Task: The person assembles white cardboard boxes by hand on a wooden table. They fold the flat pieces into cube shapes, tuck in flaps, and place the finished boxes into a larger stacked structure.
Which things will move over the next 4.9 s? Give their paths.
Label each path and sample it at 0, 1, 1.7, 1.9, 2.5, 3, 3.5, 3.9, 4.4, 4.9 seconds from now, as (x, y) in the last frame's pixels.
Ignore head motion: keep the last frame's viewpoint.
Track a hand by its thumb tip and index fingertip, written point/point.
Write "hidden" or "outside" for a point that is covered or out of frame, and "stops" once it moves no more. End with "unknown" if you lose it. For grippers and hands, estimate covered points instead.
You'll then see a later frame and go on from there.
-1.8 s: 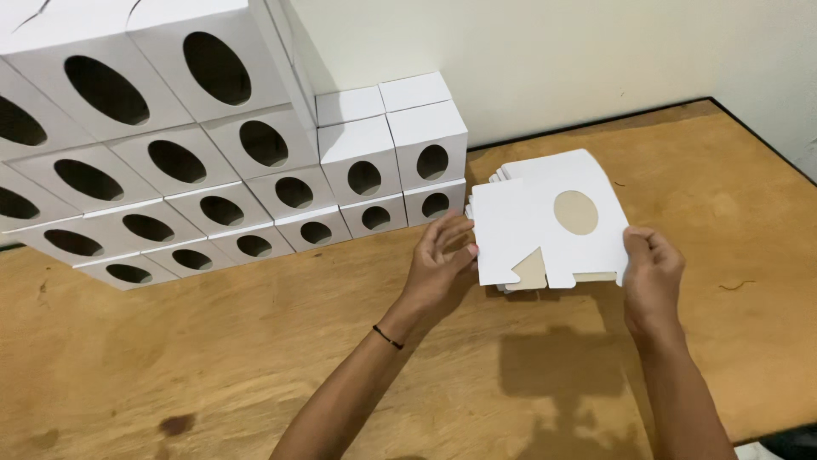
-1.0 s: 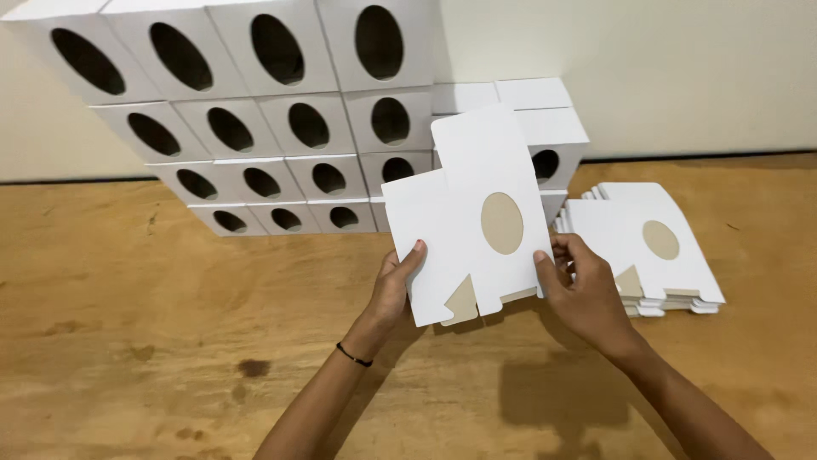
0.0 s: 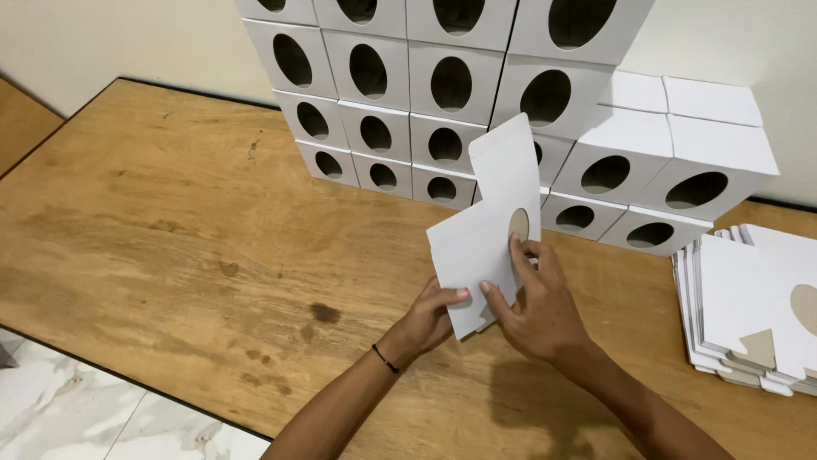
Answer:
white cardboard box with oval window: (488, 243) (468, 293) (458, 281) (459, 284) (466, 294) (468, 296) (470, 296) (469, 296) (467, 297) (464, 290)
left hand: (469, 292)/(482, 264) (442, 309)/(434, 241) (427, 261)/(433, 282) (427, 262)/(433, 288) (408, 267)/(435, 290) (402, 265)/(429, 290) (401, 268)/(425, 297) (401, 267)/(423, 296) (401, 268)/(418, 301) (394, 267)/(409, 301)
right hand: (486, 287)/(512, 239) (492, 356)/(455, 275) (463, 298)/(477, 291) (489, 274)/(491, 295) (505, 256)/(491, 270) (511, 251)/(492, 266) (517, 252)/(504, 267) (512, 248)/(495, 262) (514, 249)/(494, 261) (516, 250)/(504, 270)

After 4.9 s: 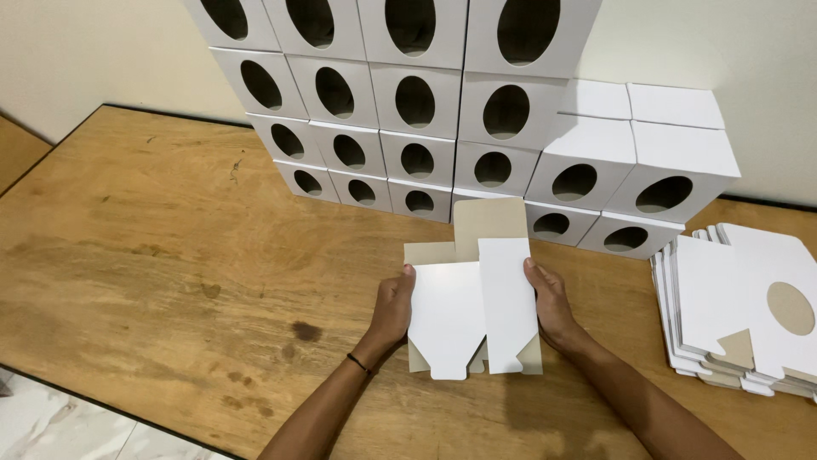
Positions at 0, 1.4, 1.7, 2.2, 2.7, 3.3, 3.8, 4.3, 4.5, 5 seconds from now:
white cardboard box with oval window: (472, 295) (450, 335) (457, 371) (467, 381) (480, 377) (480, 384) (479, 388) (482, 386) (490, 379) (492, 381)
left hand: (404, 267)/(417, 302) (412, 272)/(418, 282) (441, 297)/(441, 306) (468, 302)/(463, 311) (452, 297)/(447, 315) (454, 301)/(439, 316) (457, 299)/(439, 315) (460, 303)/(443, 318) (457, 302)/(453, 316) (459, 304)/(456, 315)
right hand: (529, 259)/(515, 278) (526, 252)/(521, 272) (503, 269)/(493, 276) (469, 298)/(482, 312) (477, 293)/(501, 308) (482, 298)/(501, 313) (482, 308)/(502, 319) (471, 303)/(485, 319) (474, 300)/(483, 313) (470, 304)/(478, 312)

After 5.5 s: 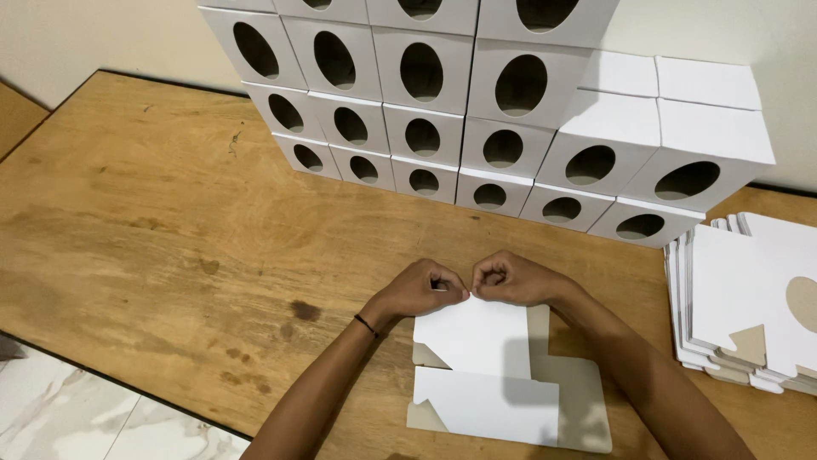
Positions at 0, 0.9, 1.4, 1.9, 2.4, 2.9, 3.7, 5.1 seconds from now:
white cardboard box with oval window: (497, 374) (485, 349) (479, 327) (456, 273) (461, 328) (474, 339) (478, 343) (472, 359)
left hand: (467, 297)/(465, 302) (444, 276)/(441, 287) (431, 246)/(437, 264) (398, 221)/(445, 240) (430, 279)/(436, 243) (446, 290)/(448, 270) (448, 278)/(441, 293) (456, 288)/(445, 303)
right hand: (474, 294)/(481, 300) (483, 268)/(501, 284) (485, 267)/(486, 271) (501, 262)/(492, 249) (547, 391)/(480, 325) (484, 272)/(488, 284) (487, 273)/(490, 288) (474, 287)/(477, 299)

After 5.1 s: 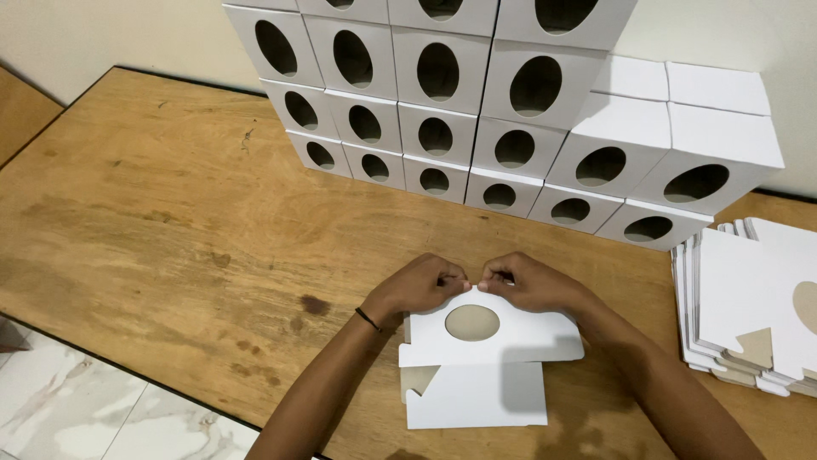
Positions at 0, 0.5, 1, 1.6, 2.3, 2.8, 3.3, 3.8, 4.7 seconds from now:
white cardboard box with oval window: (480, 355) (489, 339) (467, 314) (466, 265) (470, 257) (475, 254) (445, 232) (427, 217) (459, 224)
left hand: (465, 285)/(454, 300) (474, 312)/(474, 279) (448, 273)/(459, 258) (443, 237)/(447, 215) (433, 229)/(467, 216) (442, 254)/(444, 196) (415, 236)/(433, 189) (370, 246)/(416, 208) (447, 264)/(461, 225)
right hand: (483, 284)/(486, 296) (488, 265)/(492, 277) (517, 224)/(504, 243) (483, 330)/(495, 206) (484, 314)/(518, 194) (492, 289)/(501, 204) (487, 327)/(518, 187) (466, 302)/(558, 188) (513, 254)/(522, 232)

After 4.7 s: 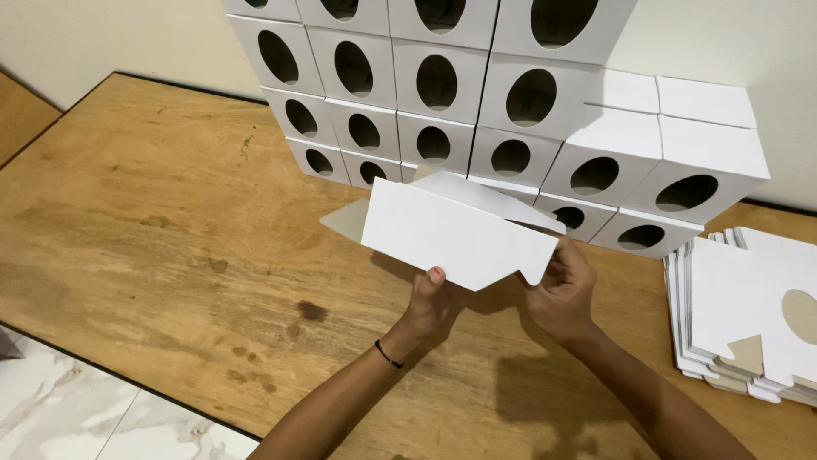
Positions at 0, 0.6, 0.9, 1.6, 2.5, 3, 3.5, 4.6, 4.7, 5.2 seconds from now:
white cardboard box with oval window: (457, 230) (462, 230) (469, 231) (479, 234) (445, 218) (440, 219) (461, 225) (502, 328) (507, 334) (499, 330)
left hand: (445, 269)/(459, 231) (441, 260)/(465, 224) (451, 261)/(465, 226) (450, 253)/(458, 236) (404, 232)/(452, 215) (404, 236)/(449, 213) (434, 246)/(473, 230) (474, 268)/(465, 284) (479, 271)/(462, 291) (487, 278)/(467, 298)
right hand: (510, 260)/(520, 238) (503, 270)/(492, 233) (510, 276)/(496, 240) (506, 279)/(488, 254) (511, 252)/(523, 233) (482, 270)/(503, 238) (476, 273)/(485, 268) (498, 274)/(497, 280) (499, 271)/(508, 289) (494, 273)/(510, 294)

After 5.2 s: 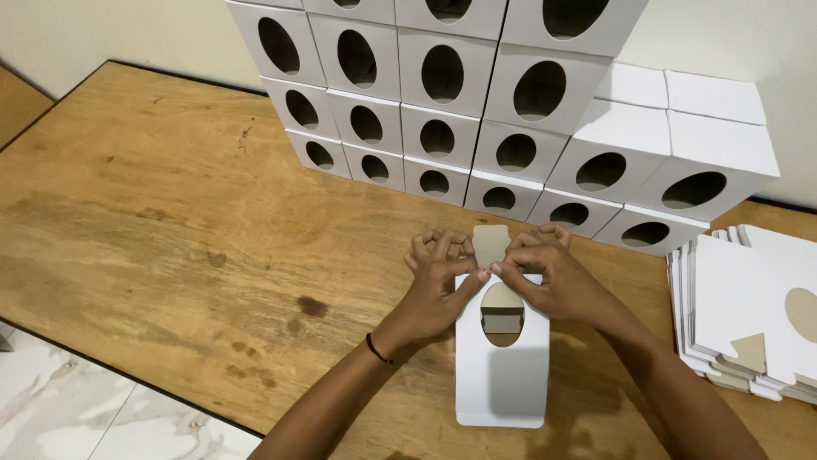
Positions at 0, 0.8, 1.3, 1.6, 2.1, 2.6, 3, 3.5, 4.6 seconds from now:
white cardboard box with oval window: (502, 327) (490, 328) (488, 328) (495, 333) (490, 333) (488, 334) (494, 310) (497, 323) (504, 306)
left hand: (491, 274)/(470, 295) (482, 273)/(461, 294) (478, 274)/(456, 295) (474, 273)/(454, 293) (481, 288)/(452, 298) (483, 281)/(461, 304) (485, 301)/(454, 215) (500, 318)/(487, 233) (507, 326)/(470, 230)
right hand: (497, 269)/(513, 290) (493, 276)/(517, 299) (496, 275)/(522, 297) (510, 275)/(537, 293) (515, 292)/(535, 298) (511, 297)/(522, 304) (514, 288)/(521, 302) (508, 299)/(510, 308) (497, 311)/(490, 308)

